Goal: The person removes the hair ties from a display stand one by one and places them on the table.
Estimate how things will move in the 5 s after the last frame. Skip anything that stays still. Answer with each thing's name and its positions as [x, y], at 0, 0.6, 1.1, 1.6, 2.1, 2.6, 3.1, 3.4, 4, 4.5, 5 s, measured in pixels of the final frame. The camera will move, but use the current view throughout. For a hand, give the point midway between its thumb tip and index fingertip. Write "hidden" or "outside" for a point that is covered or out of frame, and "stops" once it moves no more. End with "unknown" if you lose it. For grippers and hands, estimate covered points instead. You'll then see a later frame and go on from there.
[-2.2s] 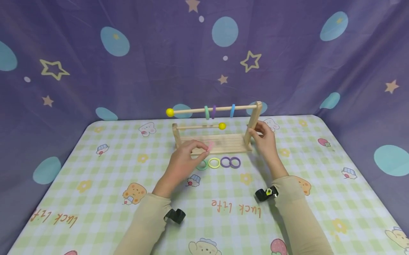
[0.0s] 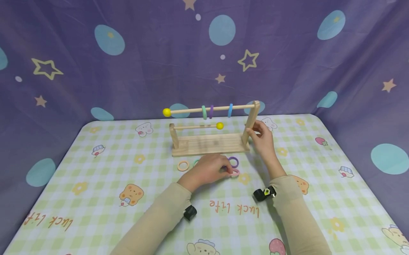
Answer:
mint green hair tie: [204, 112] [204, 112] [204, 112] [204, 112] [204, 112] [204, 112] [204, 112] [203, 112] [191, 112] [181, 112] [172, 112]
left hand: [227, 175] [224, 165] [215, 151] [207, 135] [197, 122] [199, 117] [201, 118] [198, 117] [184, 116] [172, 117] [165, 118]

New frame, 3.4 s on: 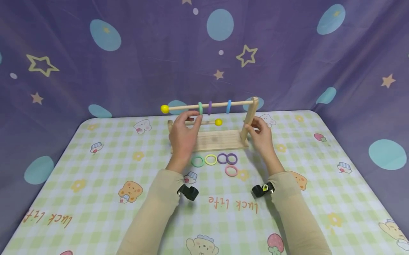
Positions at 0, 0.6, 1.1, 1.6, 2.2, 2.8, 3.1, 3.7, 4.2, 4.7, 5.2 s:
mint green hair tie: [201, 108] [189, 109] [179, 109] [169, 109] [162, 109] [160, 115] [169, 121] [191, 130] [210, 144] [219, 157] [220, 166]
left hand: [196, 114] [182, 113] [170, 114] [163, 115] [158, 115] [159, 122] [167, 126] [186, 136] [202, 149] [210, 161] [211, 169]

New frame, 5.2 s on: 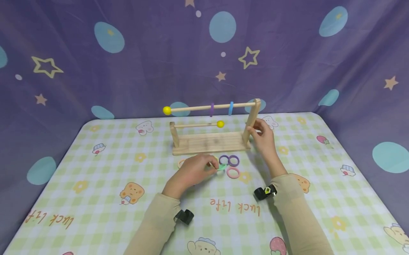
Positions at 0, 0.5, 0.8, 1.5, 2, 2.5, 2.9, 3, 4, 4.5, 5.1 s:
purple hair tie: [212, 110] [212, 110] [212, 110] [212, 110] [212, 110] [212, 110] [212, 110] [212, 110] [211, 109] [209, 109] [200, 108]
left hand: [213, 171] [212, 174] [213, 173] [213, 159] [210, 148] [206, 140] [205, 130] [205, 127] [206, 114] [205, 114] [197, 114]

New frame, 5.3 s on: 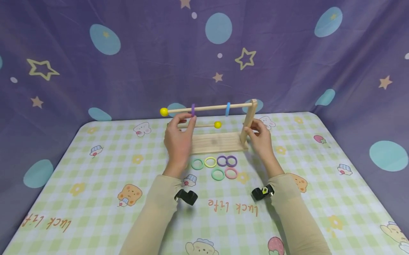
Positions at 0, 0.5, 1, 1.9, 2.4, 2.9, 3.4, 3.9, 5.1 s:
purple hair tie: [193, 110] [183, 110] [173, 113] [160, 112] [158, 115] [161, 119] [173, 126] [186, 135] [209, 162]
left hand: [189, 116] [178, 116] [168, 118] [157, 118] [156, 120] [158, 124] [167, 132] [178, 140] [201, 165]

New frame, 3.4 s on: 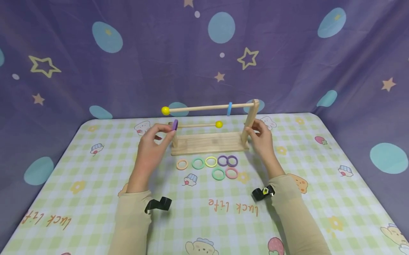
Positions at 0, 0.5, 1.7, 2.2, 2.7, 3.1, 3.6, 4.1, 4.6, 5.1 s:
purple hair tie: [174, 125] [187, 135] [210, 162] [210, 169] [207, 172] stops
left hand: [168, 131] [179, 139] [201, 165] [202, 171] [201, 173] [201, 175] [205, 165] [206, 153] [207, 139] [211, 125]

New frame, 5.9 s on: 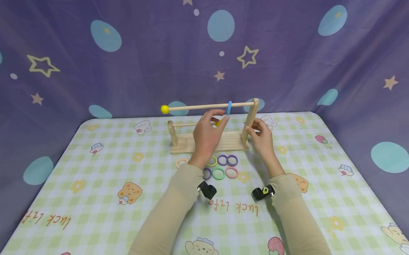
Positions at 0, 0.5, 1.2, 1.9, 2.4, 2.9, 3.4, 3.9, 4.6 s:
blue hair tie: [229, 108] [229, 108] [221, 106] [202, 106] [191, 108] [178, 109] [168, 110] [161, 108] [161, 115]
left hand: [222, 115] [224, 114] [214, 112] [197, 113] [186, 115] [174, 116] [165, 117] [158, 116] [160, 122]

